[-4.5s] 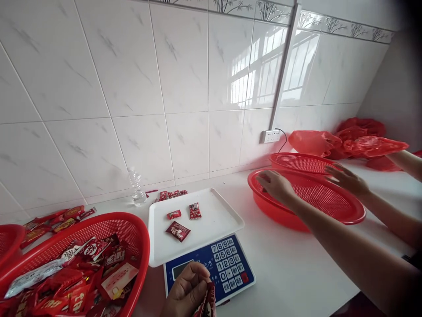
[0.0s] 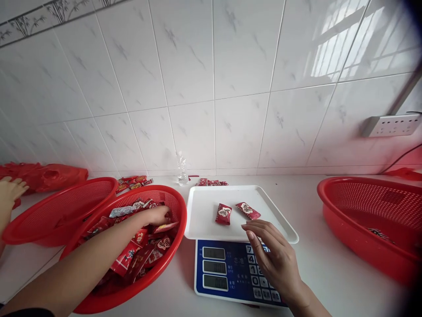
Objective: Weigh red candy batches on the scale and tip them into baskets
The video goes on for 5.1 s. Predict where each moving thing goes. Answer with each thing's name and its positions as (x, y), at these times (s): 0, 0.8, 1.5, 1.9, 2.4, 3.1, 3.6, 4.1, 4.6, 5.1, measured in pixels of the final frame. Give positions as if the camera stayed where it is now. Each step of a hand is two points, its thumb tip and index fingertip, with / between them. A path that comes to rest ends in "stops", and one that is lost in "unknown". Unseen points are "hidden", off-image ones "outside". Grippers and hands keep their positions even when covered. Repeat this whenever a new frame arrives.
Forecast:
handful of red and white candies: hidden (164, 210) (160, 202) (169, 190) (208, 207) (218, 215) stops
small red and white candy: hidden hidden hidden hidden hidden hidden hidden hidden (168, 211) (177, 189)
left hand: (171, 222)/(172, 219) (163, 216)/(166, 212) (167, 202)/(170, 198) (181, 188)/(180, 186) (219, 201)/(215, 191) (244, 201)/(239, 186) (169, 224)/(171, 218) (173, 217)/(168, 223) (167, 217)/(170, 215) (180, 196)/(183, 190)
right hand: (249, 233)/(241, 232) (247, 233)/(240, 233) (248, 232)/(243, 233) (250, 231)/(243, 232) (253, 227)/(248, 228) (249, 222)/(248, 210) (247, 226)/(242, 216) (247, 227)/(242, 218) (247, 226)/(241, 219) (252, 221)/(247, 218)

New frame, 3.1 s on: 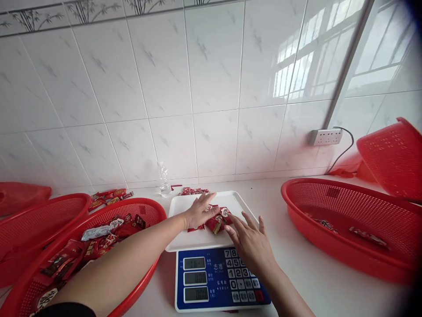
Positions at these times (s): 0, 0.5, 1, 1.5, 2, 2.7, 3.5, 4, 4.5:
small red and white candy: hidden hidden hidden (148, 226) (157, 201) hidden hidden hidden hidden
left hand: (220, 208)/(216, 194) (148, 240)/(151, 232) (153, 231)/(148, 239) (147, 232)/(151, 230) (159, 208)/(163, 202) (226, 227)/(218, 204) (212, 234)/(207, 205) (231, 228)/(225, 210) (217, 218)/(206, 202)
right hand: (225, 227)/(225, 215) (222, 232)/(219, 222) (222, 232)/(218, 224) (222, 231)/(218, 225) (226, 226)/(223, 223) (240, 217)/(234, 212) (225, 227)/(222, 219) (232, 221)/(227, 215) (219, 234)/(213, 225)

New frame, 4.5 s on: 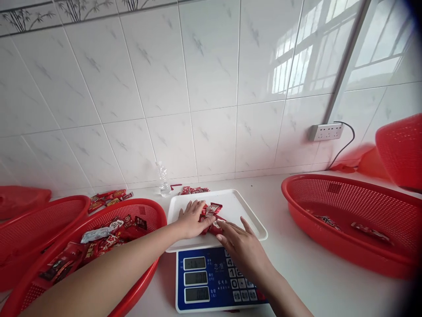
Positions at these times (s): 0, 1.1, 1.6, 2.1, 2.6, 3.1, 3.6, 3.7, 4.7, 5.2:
bunch of dark red candy packets: (212, 217) (213, 222) (213, 222) (213, 222) (220, 220) (220, 219) (221, 218) (221, 217) (56, 198) (44, 236)
left hand: (216, 217)/(205, 201) (203, 206)/(203, 206) (132, 190)/(135, 191) unknown
right hand: (218, 234)/(213, 225) (228, 225)/(225, 221) (227, 228)/(226, 223) (229, 224)/(226, 221) (234, 219)/(229, 215) (235, 219)/(227, 216) (236, 220)/(229, 217) (236, 220)/(229, 217) (234, 222)/(229, 221) (231, 226)/(226, 223)

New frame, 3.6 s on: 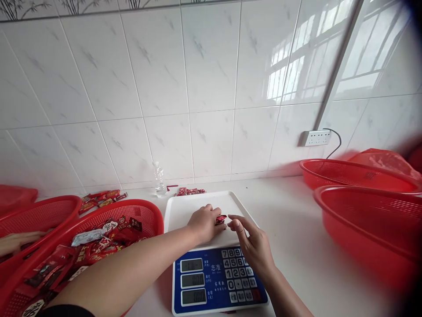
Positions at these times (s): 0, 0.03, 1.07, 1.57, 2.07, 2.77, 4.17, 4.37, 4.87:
bunch of dark red candy packets: (220, 219) (219, 218) (46, 198) (33, 238) stops
large red candy packet: hidden hidden hidden hidden (139, 220) (193, 216) stops
bunch of red and white candy packets: hidden hidden hidden hidden hidden hidden (141, 228) (136, 213) (189, 222)
left hand: (226, 224)/(220, 220) (225, 222)/(219, 220) (57, 194)/(45, 191) (136, 243)/(143, 229) (150, 207)/(149, 210) (153, 241)/(151, 237) (146, 238)/(147, 233) (145, 220)/(145, 215) (191, 215)/(190, 212)
right hand: (234, 221)/(226, 219) (234, 221)/(227, 219) (232, 223)/(227, 222) (230, 227)/(224, 224) (229, 228)/(223, 225) (227, 228)/(221, 226) stops

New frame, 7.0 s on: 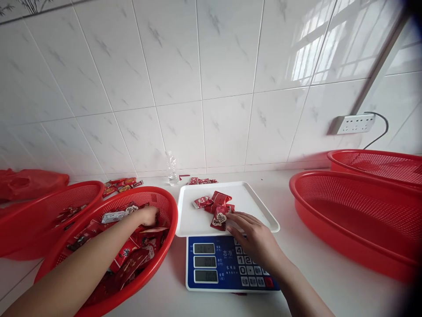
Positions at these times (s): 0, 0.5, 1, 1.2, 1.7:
small red and white candy: hidden hidden (154, 201) (186, 202) (208, 216)
left hand: (151, 227)/(158, 223) (151, 227)/(157, 221) (150, 203)/(153, 203) (182, 202)/(183, 201) (202, 218)/(216, 202)
right hand: (232, 226)/(225, 217) (223, 236)/(216, 219) (227, 227)/(220, 216) (228, 225)/(221, 216) (231, 221)/(227, 214)

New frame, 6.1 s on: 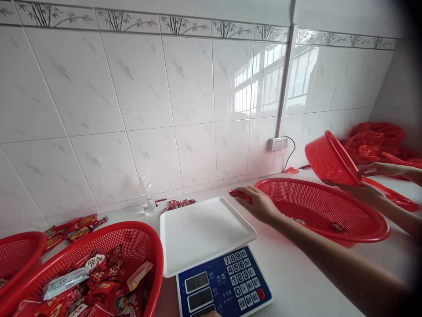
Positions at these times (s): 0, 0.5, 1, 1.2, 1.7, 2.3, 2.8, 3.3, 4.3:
pink and yellow flat packet: (139, 276) (139, 276) (139, 276) (136, 269) (130, 256) (118, 265) (118, 265) (118, 265) hidden
right hand: (236, 198)/(233, 192) (260, 197)/(257, 197) (222, 240)/(218, 236) (226, 239)/(221, 237) stops

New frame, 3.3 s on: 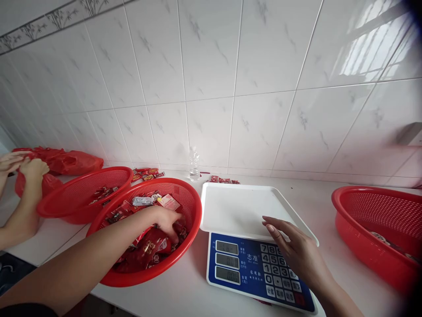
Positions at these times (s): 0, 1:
left hand: (175, 242)/(185, 229) (177, 205)/(181, 203)

